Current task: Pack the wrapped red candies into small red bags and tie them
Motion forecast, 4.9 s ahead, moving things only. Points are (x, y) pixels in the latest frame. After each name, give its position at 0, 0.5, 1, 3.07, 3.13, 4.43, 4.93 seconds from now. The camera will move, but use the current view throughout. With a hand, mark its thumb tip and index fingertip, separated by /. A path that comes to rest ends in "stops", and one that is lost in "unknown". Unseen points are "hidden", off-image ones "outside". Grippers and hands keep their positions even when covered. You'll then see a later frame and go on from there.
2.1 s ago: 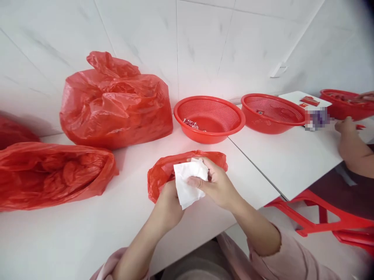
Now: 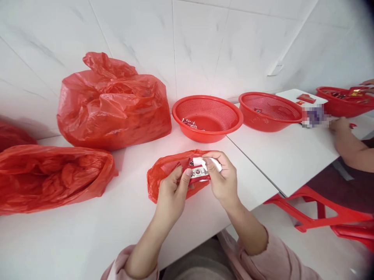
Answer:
white tissue: (212, 164) (200, 163) (247, 144) (237, 156) stops
small red plastic bag: (174, 169) (174, 169) (174, 169) (157, 202) (157, 205) (157, 199) (162, 194)
red and white wrapped candy: (198, 170) (188, 171) (188, 168) hidden hidden hidden hidden
left hand: (191, 170)/(190, 185) (181, 167)/(182, 182) (184, 168)/(185, 182) (174, 155)/(174, 127) (173, 151)/(170, 135) (134, 188)/(145, 179) (132, 225)/(132, 242)
right hand: (205, 158)/(203, 160) (203, 164)/(197, 161) (245, 143)/(239, 147) unknown

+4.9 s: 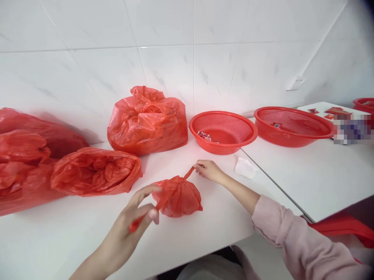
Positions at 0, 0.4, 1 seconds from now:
small red plastic bag: (177, 197) (184, 205) (186, 187)
left hand: (155, 211)/(154, 226) (186, 180)/(187, 184) (181, 179)/(183, 179)
right hand: (193, 166)/(198, 173) (170, 163)/(174, 171) (192, 178)/(189, 172)

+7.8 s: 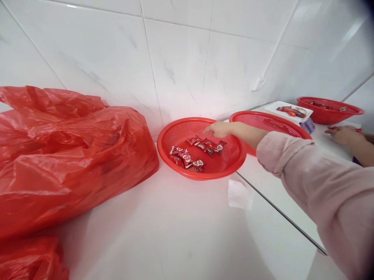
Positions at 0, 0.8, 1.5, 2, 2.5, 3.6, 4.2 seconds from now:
red bag of spare bags: (30, 261) (30, 261) outside outside outside hidden hidden
right hand: (214, 135)/(202, 135) (182, 164)/(170, 167) outside unknown

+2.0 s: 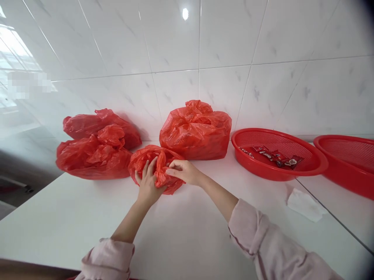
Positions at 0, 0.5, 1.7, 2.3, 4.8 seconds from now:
small red plastic bag: hidden hidden (239, 183) (234, 184) (223, 193)
red bag of spare bags: (157, 168) (142, 162) (149, 168) stops
left hand: (165, 180)/(164, 166) (134, 157)/(138, 154) unknown
right hand: (167, 169)/(172, 171) (169, 184)/(168, 174) (259, 178)/(260, 176) (258, 180)/(259, 178) unknown

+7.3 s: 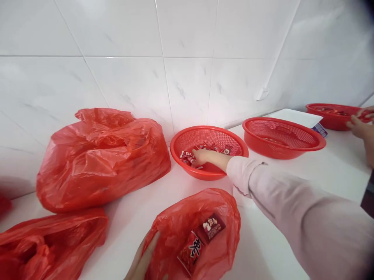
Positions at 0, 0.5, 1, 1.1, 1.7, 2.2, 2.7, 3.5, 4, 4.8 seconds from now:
small red plastic bag: hidden hidden (195, 241) (193, 254) (195, 250) (194, 251) (193, 246) (194, 252) (187, 248) outside
handful of red and white candies: (188, 158) (186, 154) (183, 191) (185, 219) (204, 225) (204, 225) (204, 225) (204, 225) (204, 225) hidden
red wrapped candy: hidden hidden hidden hidden hidden (187, 153) (188, 153) (186, 168) (180, 243) hidden
right hand: (194, 166)/(192, 155) (186, 156)/(186, 153) (191, 187)/(176, 182) (195, 220)/(177, 221) (190, 164)/(183, 155) (193, 153)/(194, 152) (186, 157)/(187, 153) (182, 181)/(172, 172) unknown

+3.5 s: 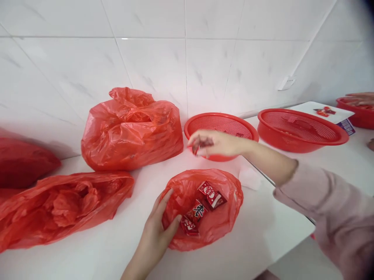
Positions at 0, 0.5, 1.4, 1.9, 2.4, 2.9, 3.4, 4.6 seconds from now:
small red plastic bag: (202, 208) (197, 205) (194, 218) (195, 245) hidden (170, 272) (179, 235) (177, 220)
red wrapped candy: (200, 144) (191, 201) hidden hidden hidden hidden hidden hidden
left hand: (176, 211)/(172, 188) (170, 210)/(168, 191) (115, 207)/(113, 207) (47, 151)/(80, 173) (217, 243)/(194, 193) (175, 182)/(183, 212) (172, 214)/(182, 220) (154, 210)/(153, 222)

